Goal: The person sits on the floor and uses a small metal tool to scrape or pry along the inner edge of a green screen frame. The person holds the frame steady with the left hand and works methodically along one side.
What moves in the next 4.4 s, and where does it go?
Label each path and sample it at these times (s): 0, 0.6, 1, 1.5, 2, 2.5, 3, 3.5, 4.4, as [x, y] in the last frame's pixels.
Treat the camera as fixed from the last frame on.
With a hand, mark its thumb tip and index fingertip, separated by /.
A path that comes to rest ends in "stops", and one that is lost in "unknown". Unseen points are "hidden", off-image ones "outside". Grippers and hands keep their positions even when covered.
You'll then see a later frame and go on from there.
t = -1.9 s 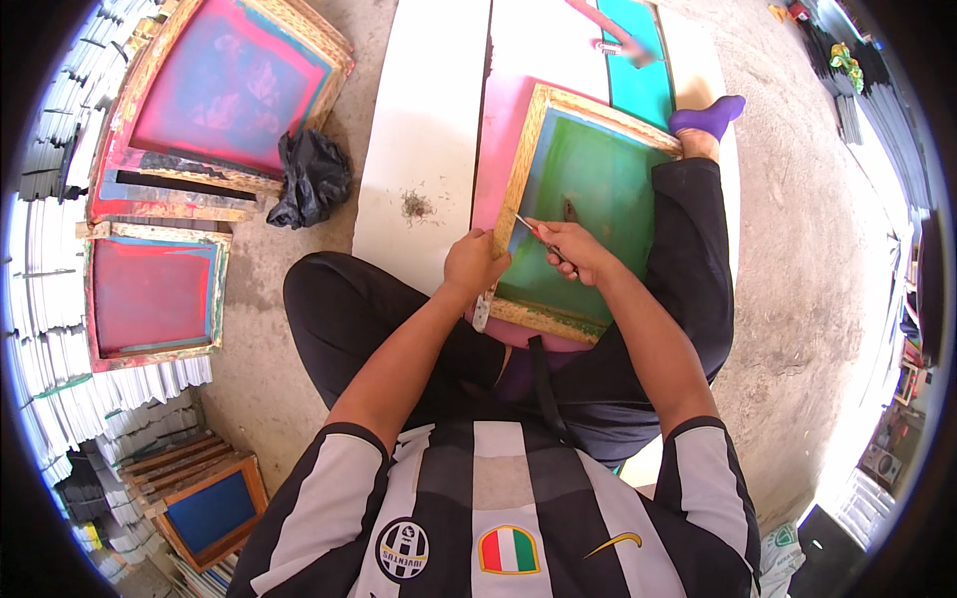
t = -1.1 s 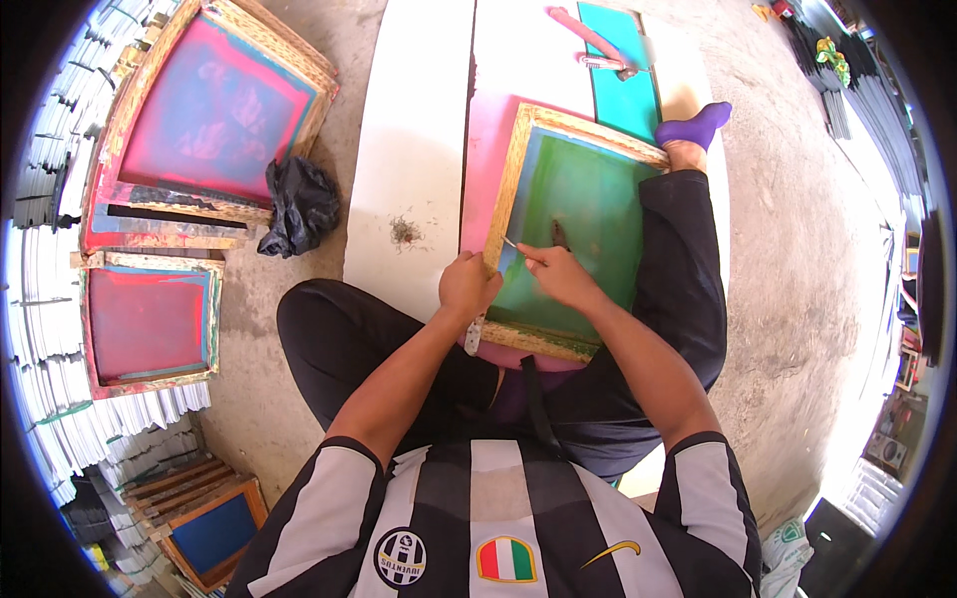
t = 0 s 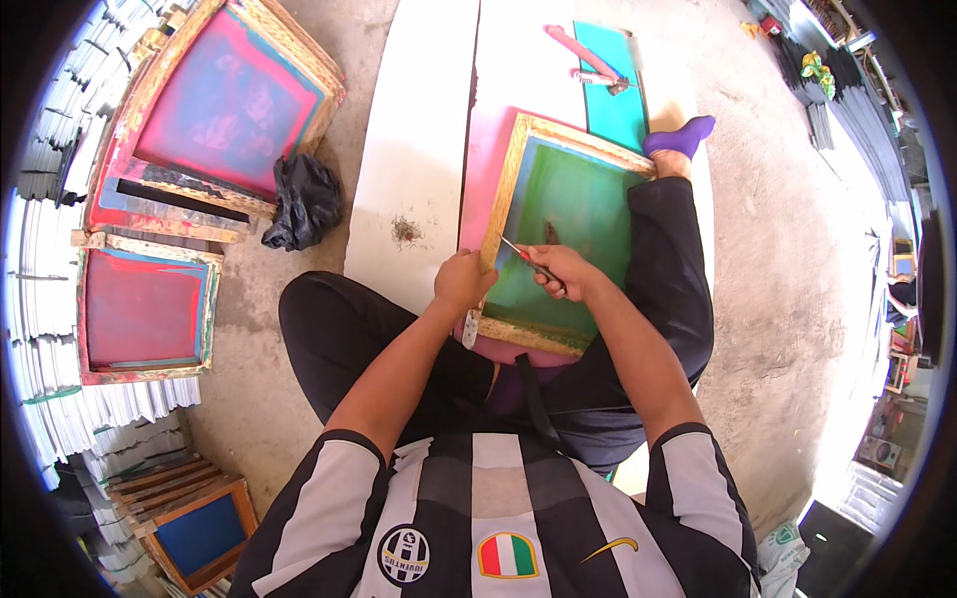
small screwdriver with red and black handle: [528, 259] [529, 264] [531, 258] [529, 245] [518, 239] [517, 229] [507, 223] [508, 225] [512, 231]
left hand: [495, 274]/[478, 265] [506, 285]/[495, 276] [502, 284]/[492, 274] [506, 276]/[485, 269] [500, 277]/[482, 261] [481, 262]/[470, 232] stops
right hand: [531, 249]/[516, 249] [523, 277]/[531, 253] [527, 273]/[537, 250] [533, 263]/[530, 240] [529, 257]/[521, 239] [528, 249]/[521, 231] [516, 241]/[510, 225] [516, 244]/[510, 228] [524, 254]/[516, 238]

